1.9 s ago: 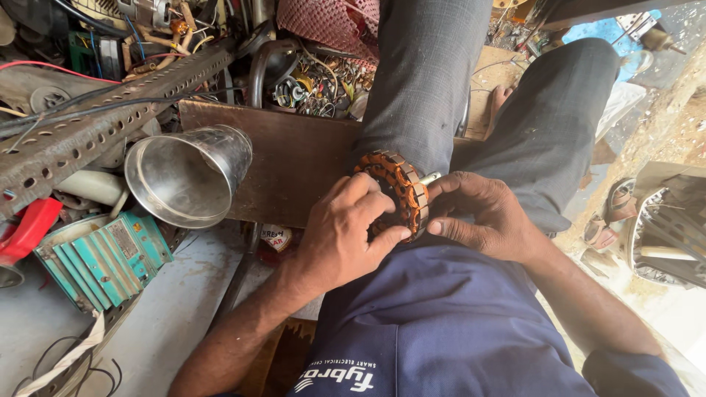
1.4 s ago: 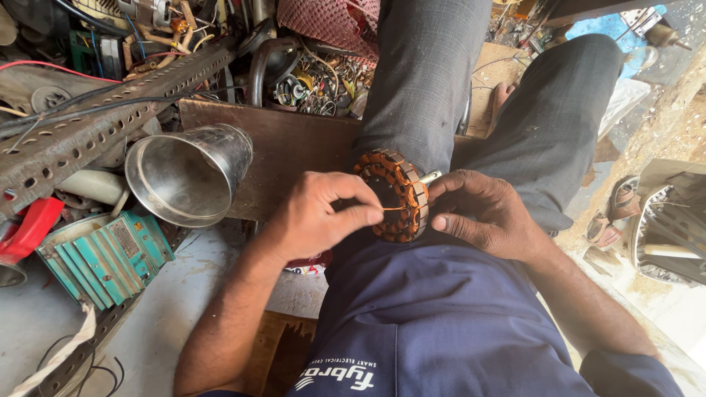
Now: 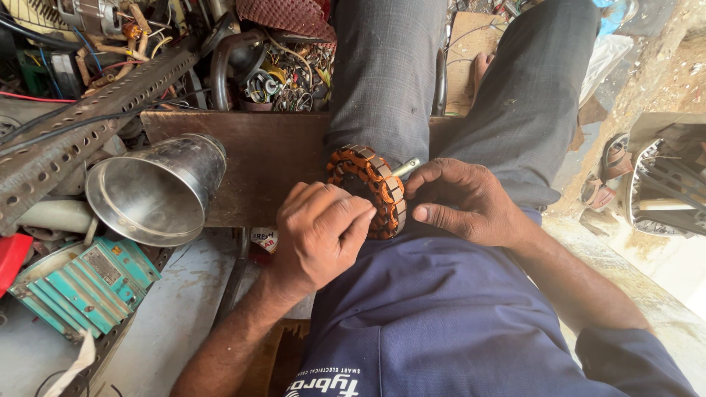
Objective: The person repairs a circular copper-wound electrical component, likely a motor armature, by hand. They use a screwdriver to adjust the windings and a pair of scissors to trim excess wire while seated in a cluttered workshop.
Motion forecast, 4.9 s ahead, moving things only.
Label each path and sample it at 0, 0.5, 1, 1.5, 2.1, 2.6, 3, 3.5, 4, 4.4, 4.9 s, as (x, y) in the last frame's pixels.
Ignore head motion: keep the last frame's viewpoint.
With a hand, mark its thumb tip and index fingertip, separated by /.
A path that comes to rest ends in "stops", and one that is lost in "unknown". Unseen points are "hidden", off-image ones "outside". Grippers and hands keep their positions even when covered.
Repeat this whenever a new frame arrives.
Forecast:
left hand: (370, 212)/(365, 207) (378, 205)/(371, 205) (383, 212)/(374, 199) (376, 205)/(369, 202) (381, 209)/(368, 199) (381, 213)/(369, 188) (375, 216)/(370, 185) (379, 208)/(370, 177) (379, 212)/(376, 181) (375, 213)/(369, 176) (374, 214)/(362, 178)
right hand: (419, 214)/(409, 191) (417, 215)/(407, 192) (411, 214)/(413, 189) (406, 207)/(409, 192) (398, 222)/(387, 199) (403, 225)/(383, 204) (413, 211)/(402, 199) (404, 213)/(402, 192) (408, 226)/(377, 203) (395, 230)/(371, 201) (410, 207)/(391, 204)

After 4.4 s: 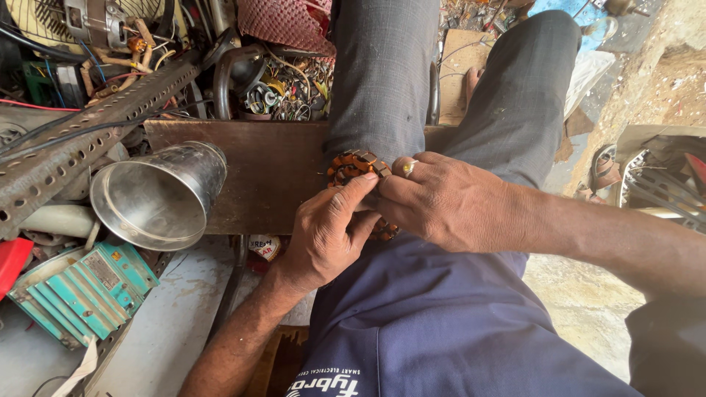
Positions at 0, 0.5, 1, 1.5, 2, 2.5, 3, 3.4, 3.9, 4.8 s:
round copper-wound motor stator: (363, 192) (366, 190) (372, 181) (382, 184) (388, 186) (393, 182) (388, 170) (390, 171) (389, 171) (409, 157)
left hand: (378, 212)/(371, 174) (377, 213)/(365, 175) (406, 214)/(413, 202) (376, 203)/(376, 168) (391, 209)/(391, 202) (400, 194)/(397, 188) (403, 203)/(405, 184) (390, 186)/(391, 182) (390, 204)/(391, 196) (410, 210)/(410, 202)
right hand: (398, 228)/(373, 199) (412, 206)/(394, 202) (433, 173)/(437, 166) (447, 172)/(448, 168) (447, 185)/(448, 177) (414, 219)/(401, 169) (417, 216)/(403, 169) (417, 216)/(404, 168) (416, 217)/(404, 169) (443, 205)/(429, 144)

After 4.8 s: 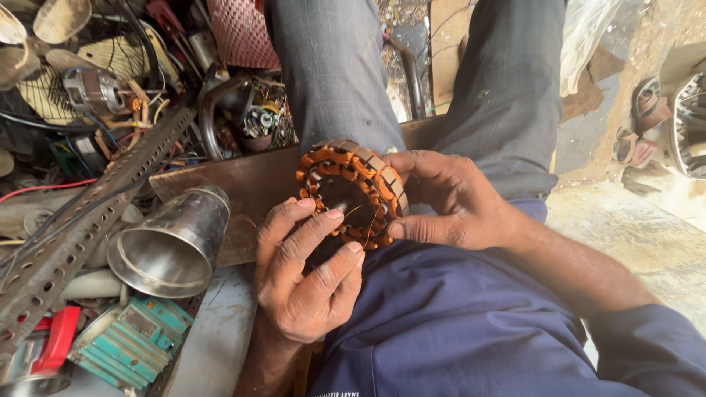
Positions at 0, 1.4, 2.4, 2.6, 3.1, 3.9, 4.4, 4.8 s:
round copper-wound motor stator: (351, 194) (338, 203) (351, 215) (373, 219) (404, 256) (417, 108) (390, 92) (403, 87)
left hand: (361, 248)/(356, 245) (367, 239)/(355, 237) (381, 253)/(369, 245) (392, 294)/(355, 256) (342, 234)/(323, 211) (354, 76)/(348, 55) unknown
right hand: (398, 234)/(372, 173) (382, 247)/(359, 191) (406, 240)/(370, 188) (439, 233)/(395, 180) (444, 256)/(392, 219) (434, 68)/(411, 41) (402, 58)/(394, 31) (411, 55)/(406, 34)

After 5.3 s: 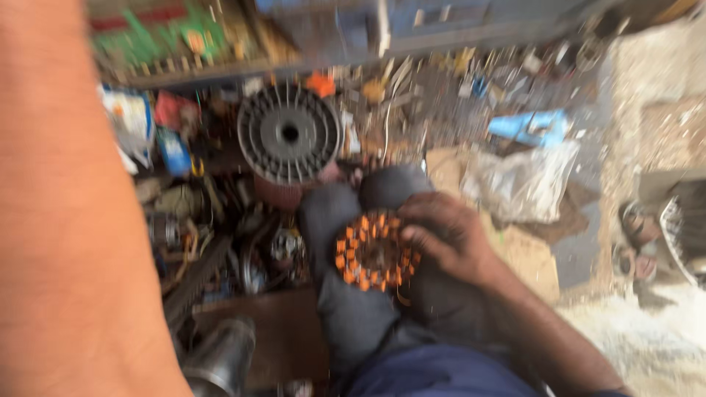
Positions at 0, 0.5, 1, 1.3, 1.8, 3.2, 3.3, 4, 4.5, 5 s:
round copper-wound motor stator: (377, 251) (365, 256) (365, 256) (356, 253) (362, 247) (364, 246) (366, 247) (361, 247) (359, 243) (362, 239)
blue-handled screwdriver: hidden hidden (152, 276) (258, 284) (297, 263) (296, 242) (290, 241) (280, 264) (295, 289) (312, 288)
left hand: (313, 83)/(303, 65) (286, 249)/(273, 236) (195, 281)/(200, 269) (265, 287)/(256, 277) (316, 253)/(295, 246) (315, 237)/(298, 218) (310, 237)/(288, 219) (299, 258)/(277, 244) (314, 274)/(294, 269) (332, 274)/(311, 271)
right hand: (406, 235)/(404, 213) (425, 253)/(423, 237) (375, 291)/(391, 262) (370, 276)/(377, 261) (374, 288)/(378, 268) (376, 272)/(378, 255) (376, 275)/(379, 256) (378, 251)/(383, 236) (377, 235)/(381, 221) (382, 229)/(385, 219)

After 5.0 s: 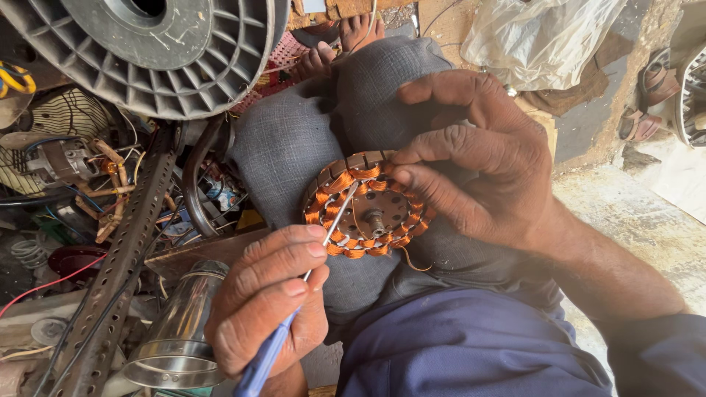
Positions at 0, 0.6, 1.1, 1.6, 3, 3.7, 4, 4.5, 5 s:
round copper-wound motor stator: (370, 205) (371, 208) (374, 206) (368, 207) (383, 211) (398, 216) (391, 212) (399, 212) (385, 206)
blue-handled screwdriver: (296, 303) (309, 305) (276, 308) (270, 272) (300, 193) (308, 241) (261, 210) (380, 285) (305, 254)
left hand: (325, 267)/(291, 278) (339, 276)/(303, 298) (304, 264)/(264, 271) (303, 240)/(263, 246) (337, 176)/(329, 164) (349, 214)/(337, 208) (328, 184)/(308, 180) (394, 230)/(398, 200) (333, 191)/(335, 187)
right hand: (400, 178)/(405, 162) (407, 173)/(412, 157) (404, 168)/(412, 151) (397, 174)/(405, 158) (423, 197)/(422, 174) (482, 206)/(474, 197) (554, 149)/(555, 146) (411, 210)/(418, 200) (403, 205)/(413, 197)

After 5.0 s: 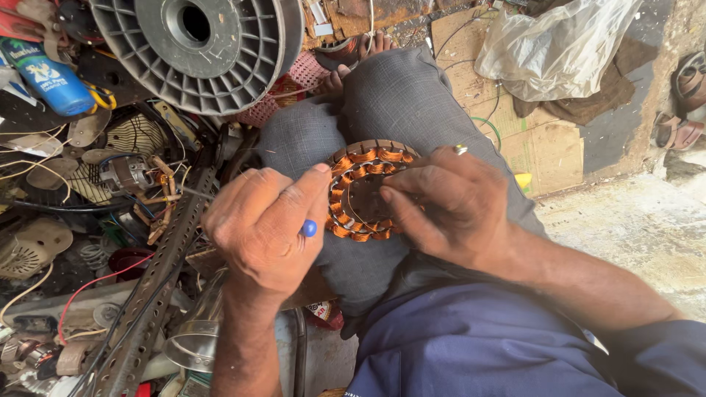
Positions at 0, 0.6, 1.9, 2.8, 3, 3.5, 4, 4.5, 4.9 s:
round copper-wound motor stator: (373, 191) (373, 190) (368, 188) (367, 184) (368, 181) (368, 181) (368, 181) (366, 193) (361, 204)
blue-handled screwdriver: (300, 226) (214, 186) (317, 187) (299, 173) (296, 212) (359, 285) (337, 388) outside outside
left hand: (325, 175)/(324, 168) (326, 164)/(317, 192) (343, 171)/(339, 163) (318, 158)/(322, 142) (331, 186)/(336, 166) (439, 323)/(443, 305) (385, 395)/(387, 381) outside/(221, 396) (105, 390)/(114, 357)
right hand: (390, 191)/(397, 182) (401, 180)/(406, 175) (380, 186)/(385, 165) (423, 235)/(408, 219) (447, 271)/(444, 273) (493, 393)/(494, 386) (405, 278)/(400, 254) (347, 190)/(329, 162) (350, 214)/(323, 186)

